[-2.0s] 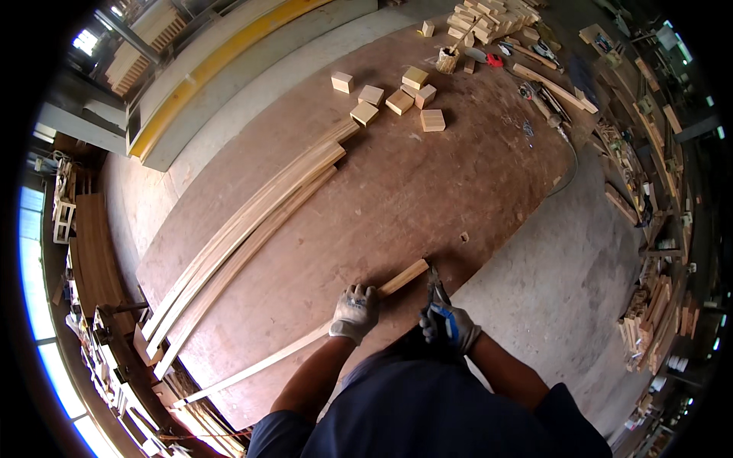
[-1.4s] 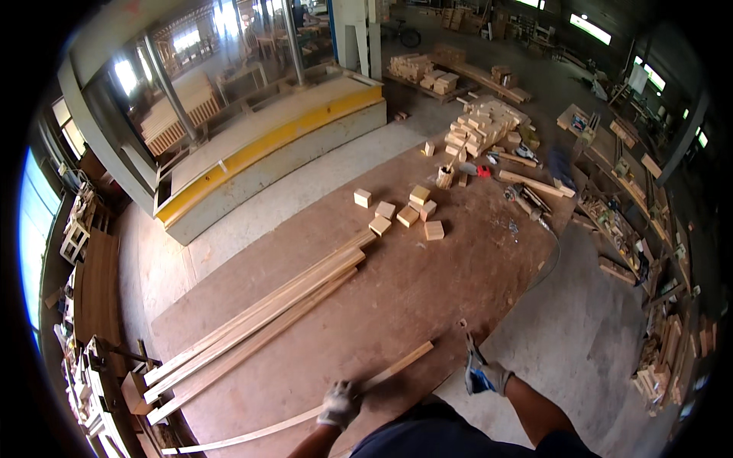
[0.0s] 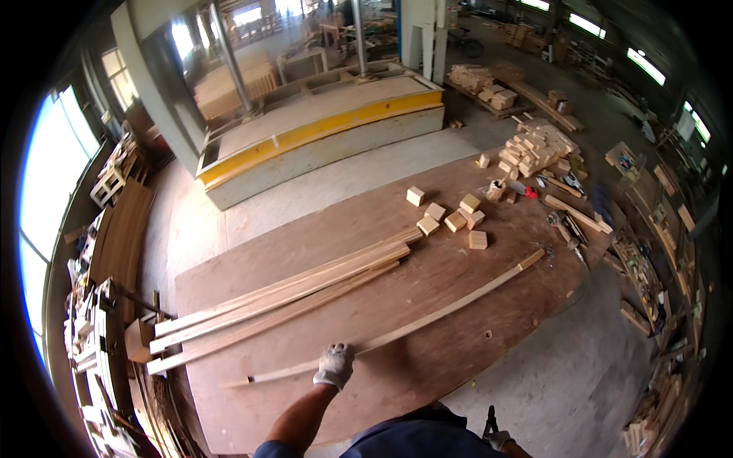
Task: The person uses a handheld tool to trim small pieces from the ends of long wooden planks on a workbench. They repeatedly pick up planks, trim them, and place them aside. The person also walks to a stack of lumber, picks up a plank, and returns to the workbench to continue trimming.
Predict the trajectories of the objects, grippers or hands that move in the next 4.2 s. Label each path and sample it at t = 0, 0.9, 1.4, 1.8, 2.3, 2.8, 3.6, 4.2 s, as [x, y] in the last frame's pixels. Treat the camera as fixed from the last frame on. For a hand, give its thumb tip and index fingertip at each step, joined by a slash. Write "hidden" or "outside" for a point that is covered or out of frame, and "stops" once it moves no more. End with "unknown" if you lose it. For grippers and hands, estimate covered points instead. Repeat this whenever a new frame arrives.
black pliers: [491, 423] [503, 426] [493, 422] [493, 417] [491, 422] [490, 419] [489, 440] [503, 439]
long wooden plank: [281, 299] [286, 307] [308, 312] [323, 346] [376, 396] [376, 389] [367, 391] [393, 382]
left hand: [352, 357]/[350, 351] [307, 304]/[288, 287] [327, 308]/[314, 300] [358, 336]/[363, 335] [410, 381]/[404, 378] [409, 378]/[410, 366] [410, 376]/[408, 363] [396, 367]/[391, 363]
right hand: [484, 436]/[486, 441] [496, 443]/[499, 445] [485, 438]/[489, 443] [485, 430]/[485, 435] [483, 443]/[484, 441] [483, 434]/[483, 438] [481, 456]/[484, 457] [493, 450]/[492, 454]

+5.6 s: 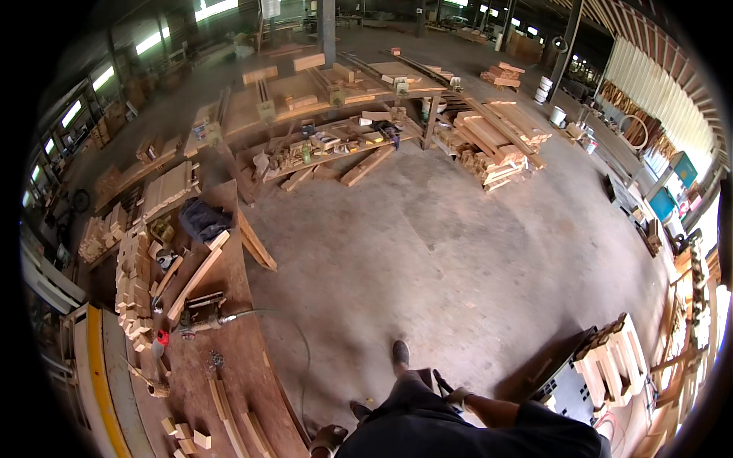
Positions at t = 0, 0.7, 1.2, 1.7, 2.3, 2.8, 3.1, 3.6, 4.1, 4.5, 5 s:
black pliers: [443, 385] [449, 293] [411, 268] [373, 243] [325, 223] [319, 220] [316, 218] [317, 220] [315, 216] stops
left hand: [345, 431]/[341, 429] [347, 371]/[345, 376] [344, 358]/[343, 361] [315, 329]/[314, 330] [350, 329]/[355, 333] [344, 310]/[350, 315] stops
right hand: [437, 401]/[448, 400] [445, 301]/[449, 305] [431, 301]/[438, 302] [377, 256]/[382, 256] [328, 227]/[335, 226] [328, 220]/[333, 218] [325, 219]/[332, 216] [325, 223]/[332, 222] [324, 217]/[330, 215] stops

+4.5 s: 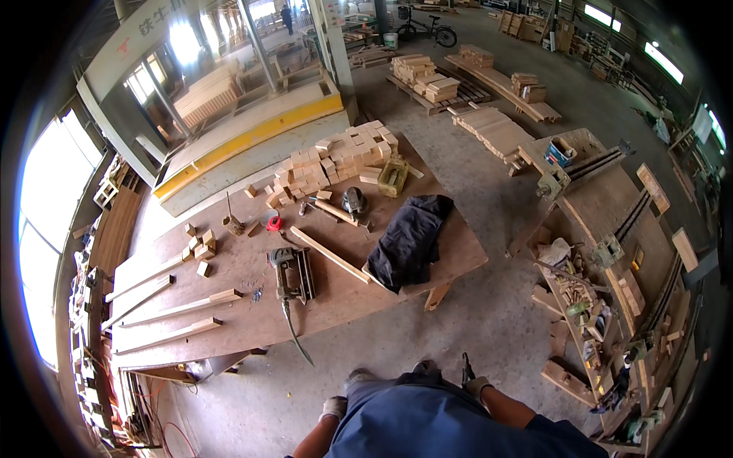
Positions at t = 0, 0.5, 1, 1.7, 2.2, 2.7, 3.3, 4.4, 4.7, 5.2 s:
black pliers: [466, 370] [465, 371] [466, 371] [466, 371] [466, 370] [467, 370] [465, 371] [427, 393] [369, 401] [331, 391]
left hand: [351, 400]/[347, 400] [350, 401]/[347, 401] [352, 401]/[348, 401] [350, 401]/[348, 403] [349, 402]/[347, 403] [349, 401]/[347, 403] [350, 402]/[347, 402] outside outside outside
right hand: [460, 386]/[468, 390] [459, 385]/[467, 390] [460, 386]/[468, 389] [460, 384]/[466, 389] [460, 384]/[467, 388] [461, 384]/[468, 388] [459, 385]/[467, 390] [424, 402]/[433, 399] [378, 418]/[388, 410] [327, 401]/[347, 398]

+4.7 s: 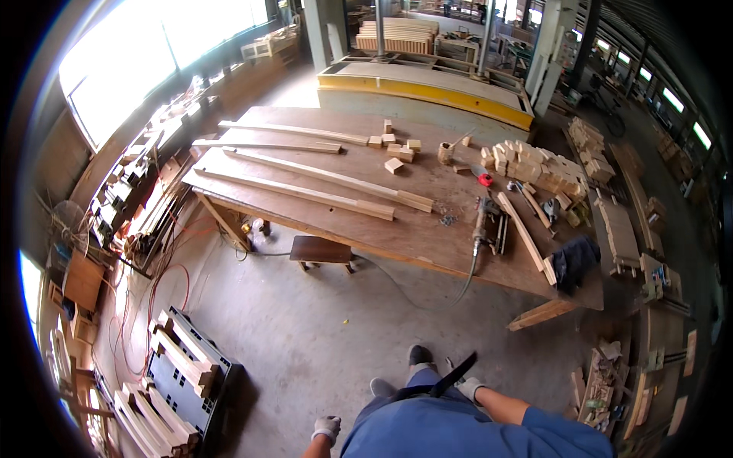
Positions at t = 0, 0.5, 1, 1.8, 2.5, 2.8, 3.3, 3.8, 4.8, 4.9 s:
black pliers: [451, 369] [431, 341] [435, 326] [375, 316] [364, 326] [339, 319] [349, 263] [350, 248] [351, 237] [351, 238]
long wooden plank: [290, 190] [290, 190] [290, 190] [290, 190] [306, 206] [310, 212] [321, 219] [319, 222] stops
left hand: [339, 420]/[342, 420] [331, 401]/[332, 401] [321, 316]/[320, 321] [283, 246]/[283, 248] [325, 213]/[333, 206] [329, 222]/[336, 220] [338, 229]/[349, 226] [336, 233]/[350, 230] stops
right hand: [451, 387]/[457, 386] [426, 347]/[438, 355] [432, 331]/[436, 338] [369, 325]/[373, 332] [357, 326]/[353, 329] [334, 319]/[327, 317] [339, 263]/[332, 267] [341, 246]/[331, 251] [349, 240]/[340, 232] [349, 241]/[339, 234]

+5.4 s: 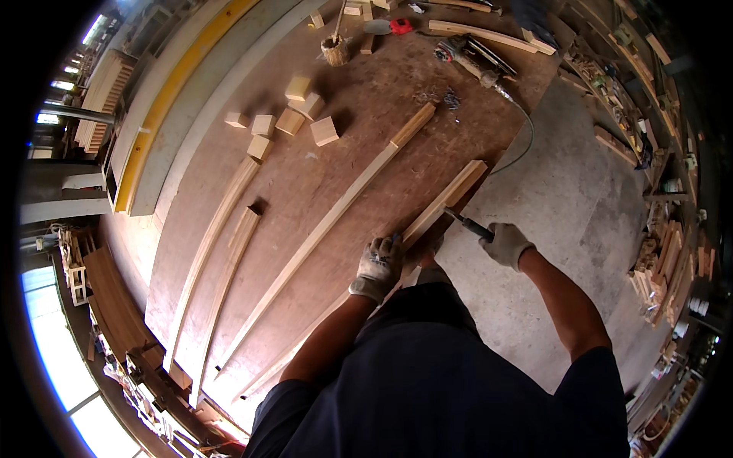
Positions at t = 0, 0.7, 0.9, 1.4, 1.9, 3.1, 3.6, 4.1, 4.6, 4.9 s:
black pliers: [471, 226] [473, 211] [473, 229] [451, 230] [454, 238] [454, 231] [443, 251] [469, 189] [491, 257] [500, 275]
long wooden plank: [369, 276] [348, 277] [320, 312] [318, 311] [319, 314] [318, 316] [317, 318] [317, 316] [324, 313] [342, 301]
left hand: [401, 255]/[398, 235] [380, 263]/[377, 246] [354, 290]/[352, 278] [368, 280]/[362, 264] [368, 280]/[364, 264] [369, 278]/[366, 265] [368, 280]/[366, 264] [360, 290]/[353, 277] [307, 337]/[302, 333] [360, 298]/[355, 287]
right hand: [480, 242]/[488, 242] [485, 227]/[494, 221] [474, 244]/[482, 246] [461, 250]/[468, 249] [461, 254]/[468, 252] [462, 249]/[470, 245] [448, 249]/[437, 263] [470, 209]/[482, 209] [489, 262]/[486, 269] [489, 287]/[494, 290]

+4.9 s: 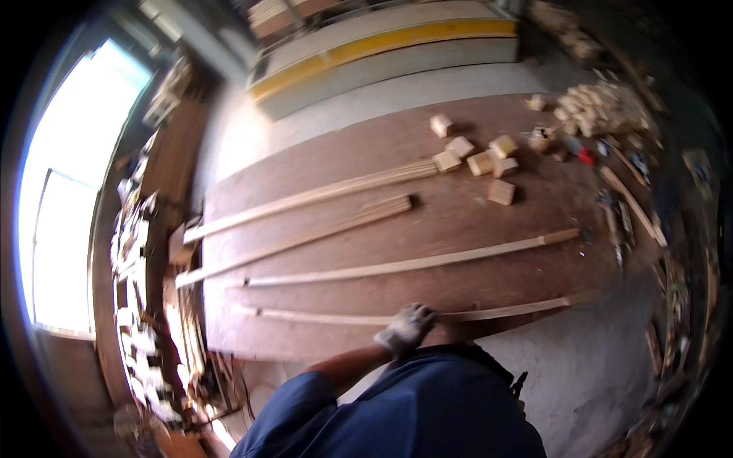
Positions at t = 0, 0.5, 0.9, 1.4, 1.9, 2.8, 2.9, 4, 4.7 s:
black pliers: [519, 386] [503, 334] [510, 347] [517, 363] [511, 366] [510, 368] [512, 368] [516, 329] [518, 328]
long wooden plank: [407, 319] [400, 310] [399, 306] [429, 302] [307, 160] [408, 318] [408, 316] [438, 311] [453, 309]
left hand: [431, 327]/[433, 316] [440, 314]/[438, 302] [442, 309]/[436, 300] [442, 307]/[432, 297] [252, 121]/[279, 88] [354, 310]/[357, 314] [353, 308]/[355, 313] [472, 315]/[475, 302] [468, 313]/[469, 303]
right hand: [504, 390]/[505, 394] [522, 351]/[524, 356] [520, 341]/[524, 346] [504, 379]/[508, 382] [500, 376]/[498, 378] [503, 373]/[500, 380] [506, 372]/[502, 379] [512, 338]/[499, 342] [511, 335]/[500, 339]

